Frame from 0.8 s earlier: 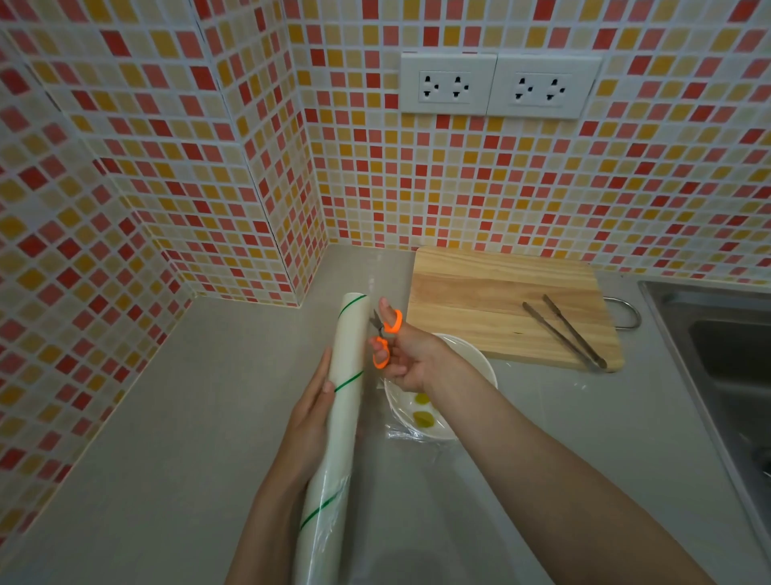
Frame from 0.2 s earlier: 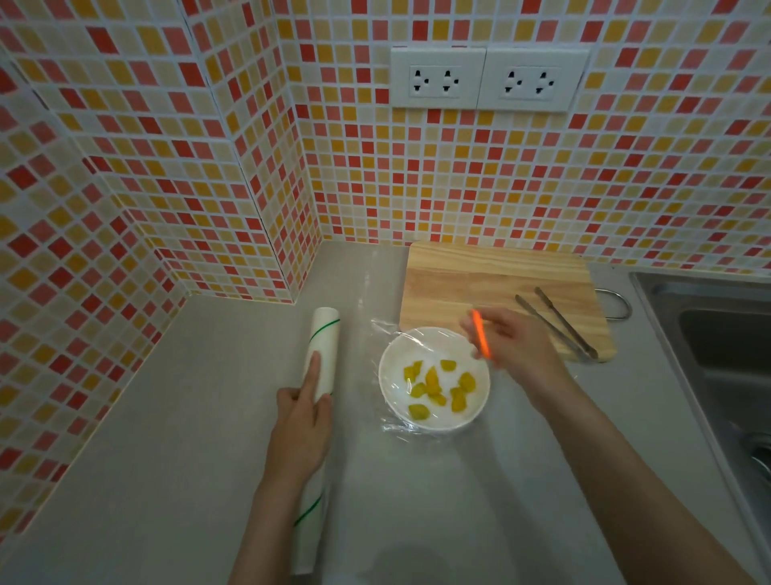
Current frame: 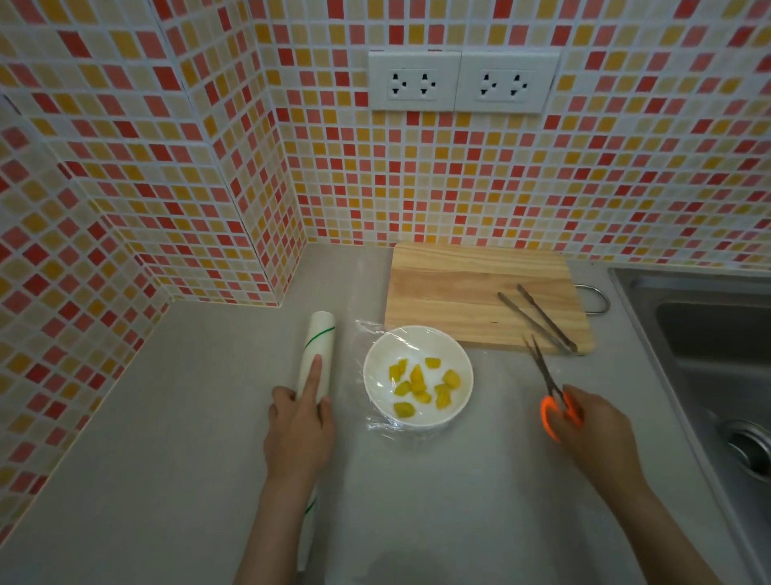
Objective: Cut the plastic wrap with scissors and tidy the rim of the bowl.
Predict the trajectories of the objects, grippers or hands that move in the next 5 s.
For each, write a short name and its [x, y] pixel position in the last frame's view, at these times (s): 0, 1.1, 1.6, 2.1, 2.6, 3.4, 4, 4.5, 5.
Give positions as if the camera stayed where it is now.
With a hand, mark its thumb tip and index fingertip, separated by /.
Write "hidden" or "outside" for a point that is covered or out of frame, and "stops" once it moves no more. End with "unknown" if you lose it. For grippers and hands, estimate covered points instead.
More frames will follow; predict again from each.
orange-handled scissors: [553, 390] [559, 408] [579, 418] stops
white bowl of yellow fruit pieces: [418, 376] [420, 377] [454, 391] [452, 396] [449, 405] [454, 424] [449, 422] [455, 422] [449, 419]
clear sheet of plastic wrap: [410, 378] [417, 379] [458, 383] [458, 386] [456, 393] [462, 417] [456, 419] [468, 419] [459, 417]
left hand: [325, 393]/[315, 350] [370, 369]/[349, 362] [411, 319]/[420, 339] [430, 318]/[435, 327] [423, 339]/[428, 336] [442, 356]/[441, 342] [434, 358]/[427, 332] [403, 380]/[415, 354] [391, 369]/[415, 355]
right hand: [551, 408]/[558, 409] [554, 415]/[555, 386] [493, 387]/[511, 359] [469, 327]/[486, 347] [476, 346]/[473, 351] [469, 365]/[470, 363] [514, 342]/[503, 331] [504, 365]/[482, 348] [517, 365]/[466, 360]

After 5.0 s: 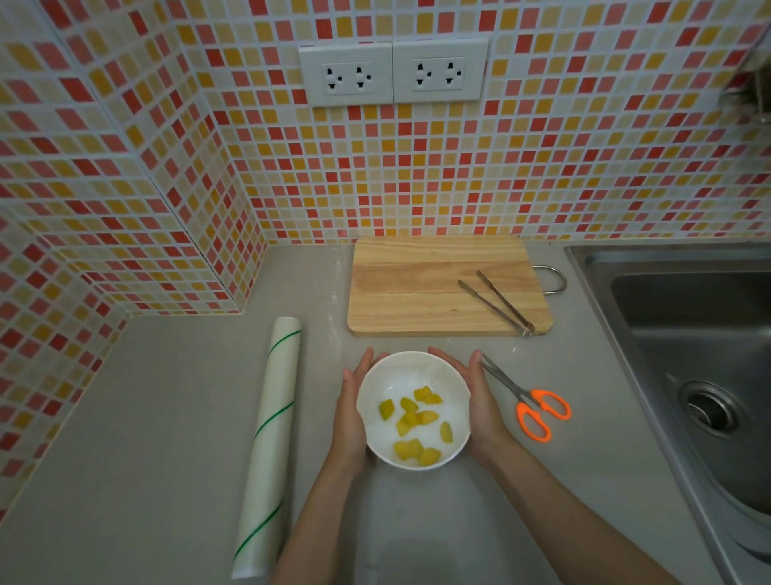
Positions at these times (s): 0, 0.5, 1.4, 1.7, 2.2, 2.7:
white bowl of yellow fruit pieces: [414, 409] [413, 403] [409, 392] [412, 386] [425, 378] [435, 371]
clear sheet of plastic wrap: [414, 408] [413, 402] [409, 392] [411, 386] [425, 377] [436, 370]
left hand: [351, 366]/[376, 350] [352, 396]/[356, 378] [345, 368]/[361, 350] [346, 353]/[380, 343] [368, 351]/[387, 338] [380, 339]/[395, 323]
right hand: [471, 350]/[425, 350] [478, 408]/[475, 384] [444, 335]/[430, 321] [466, 337]/[438, 327] [480, 333]/[464, 320] [490, 343]/[469, 324]

